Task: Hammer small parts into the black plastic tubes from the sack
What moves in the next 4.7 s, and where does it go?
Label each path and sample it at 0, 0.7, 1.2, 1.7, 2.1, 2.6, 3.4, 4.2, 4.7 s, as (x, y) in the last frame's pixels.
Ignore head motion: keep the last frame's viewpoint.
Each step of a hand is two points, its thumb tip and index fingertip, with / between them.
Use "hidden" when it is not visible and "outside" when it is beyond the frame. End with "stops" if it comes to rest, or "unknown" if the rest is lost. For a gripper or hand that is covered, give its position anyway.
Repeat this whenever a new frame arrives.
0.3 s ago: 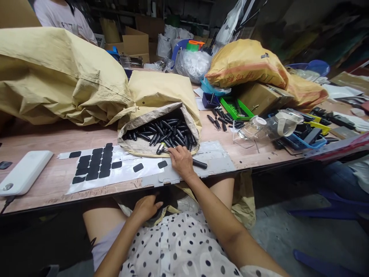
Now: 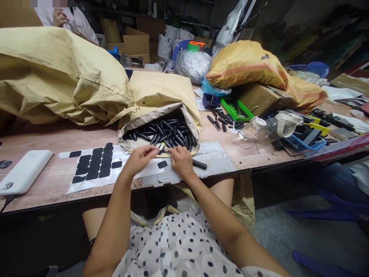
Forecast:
small hammer with black handle: (182, 158) (183, 157) (184, 160) (181, 169) (177, 169) (184, 161) stops
black plastic tube: (153, 151) (152, 161) (154, 162) (152, 162) (152, 162) (154, 164) (157, 175) hidden hidden
left hand: (158, 154)/(161, 155) (154, 162)/(155, 160) (155, 163)/(155, 162) (155, 162)/(158, 160) (156, 163)/(155, 164) (154, 165)/(154, 162) (159, 177)/(158, 175) (169, 185)/(169, 190) (153, 141)/(153, 139)
right hand: (171, 154)/(167, 150) (171, 153)/(167, 150) (174, 155)/(168, 150) (172, 164)/(163, 160) (167, 164)/(158, 161) (172, 154)/(168, 152) stops

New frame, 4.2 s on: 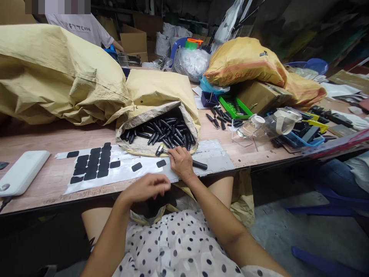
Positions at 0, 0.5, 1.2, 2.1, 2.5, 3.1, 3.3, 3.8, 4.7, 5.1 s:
small hammer with black handle: (182, 158) (181, 158) (181, 158) (181, 170) (183, 165) (175, 170) (181, 162) (184, 160) stops
black plastic tube: hidden (150, 138) (153, 163) (152, 163) (153, 162) (151, 162) (154, 162) (151, 165) (160, 198) hidden
left hand: (168, 184)/(167, 189) (152, 140)/(152, 138) (153, 165)/(154, 162) (154, 165)/(154, 161) (154, 164)/(155, 161) (155, 165)/(153, 160) (155, 165)/(155, 159) (151, 167)/(152, 163) (158, 201)/(161, 199) (161, 209)/(162, 205)
right hand: (171, 154)/(166, 152) (170, 154)/(166, 152) (169, 154)/(166, 152) (169, 164)/(162, 161) (171, 160)/(163, 155) (164, 163)/(156, 160) (169, 156)/(162, 153) (172, 155)/(168, 153) stops

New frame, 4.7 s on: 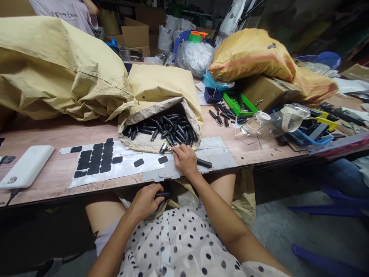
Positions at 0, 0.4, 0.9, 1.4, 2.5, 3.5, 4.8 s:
black plastic tube: hidden hidden (153, 135) (153, 158) (154, 157) (155, 159) (155, 190)
left hand: (159, 197)/(162, 195) (162, 204)/(163, 200) (156, 135)/(154, 136) (153, 159)/(153, 157) (155, 160)/(156, 157) (155, 160)/(156, 157) (158, 193)/(159, 189)

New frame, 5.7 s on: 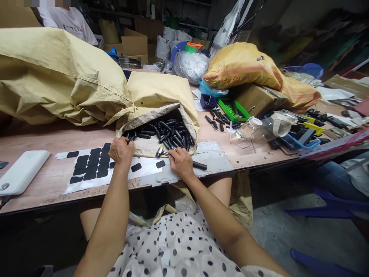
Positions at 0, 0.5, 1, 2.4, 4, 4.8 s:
black plastic tube: (129, 140) (152, 163) (158, 161) (155, 160) hidden hidden
left hand: (131, 142)/(130, 141) (150, 162)/(152, 161) (156, 162)/(157, 160) (156, 163)/(153, 153) unknown
right hand: (171, 156)/(166, 153) (172, 154)/(168, 151) (173, 152)/(168, 148) (168, 161)/(158, 155) (169, 155)/(165, 151) (169, 155)/(165, 151)

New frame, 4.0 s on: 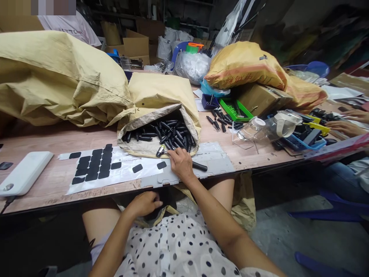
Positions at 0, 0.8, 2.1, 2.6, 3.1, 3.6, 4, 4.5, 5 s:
small hammer with black handle: (182, 159) (182, 159) (183, 168) (178, 171) (183, 161) stops
black plastic tube: (145, 138) (147, 140) (155, 161) (154, 162) (154, 164) (153, 164) (163, 187) hidden hidden
right hand: (171, 156)/(166, 152) (171, 156)/(166, 152) (173, 163)/(164, 158) (166, 164)/(159, 160) (171, 155)/(167, 152) stops

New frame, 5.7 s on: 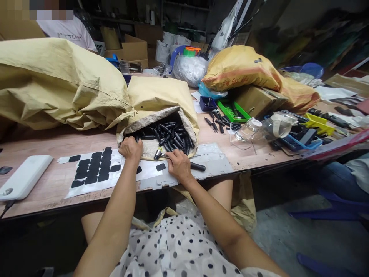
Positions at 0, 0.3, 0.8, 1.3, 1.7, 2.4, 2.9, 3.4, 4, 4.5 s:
small hammer with black handle: (180, 162) (180, 162) (181, 161) (185, 166) (186, 170) (181, 171) (183, 162) stops
black plastic tube: (136, 139) (141, 152) (156, 163) (156, 165) (157, 164) (156, 164) (156, 165) (156, 166) (160, 205) hidden
left hand: (140, 140)/(137, 142) (142, 155)/(142, 153) (155, 163)/(158, 161) (156, 166)/(157, 163) (155, 166)/(159, 163) (156, 167)/(157, 166) (153, 169)/(156, 165) (154, 169)/(156, 165) (159, 206)/(158, 208) unknown
right hand: (169, 159)/(164, 154) (169, 158)/(164, 154) (169, 156)/(165, 151) (174, 160)/(167, 153) (175, 165)/(166, 158) (168, 166)/(160, 160) (172, 158)/(166, 155) stops

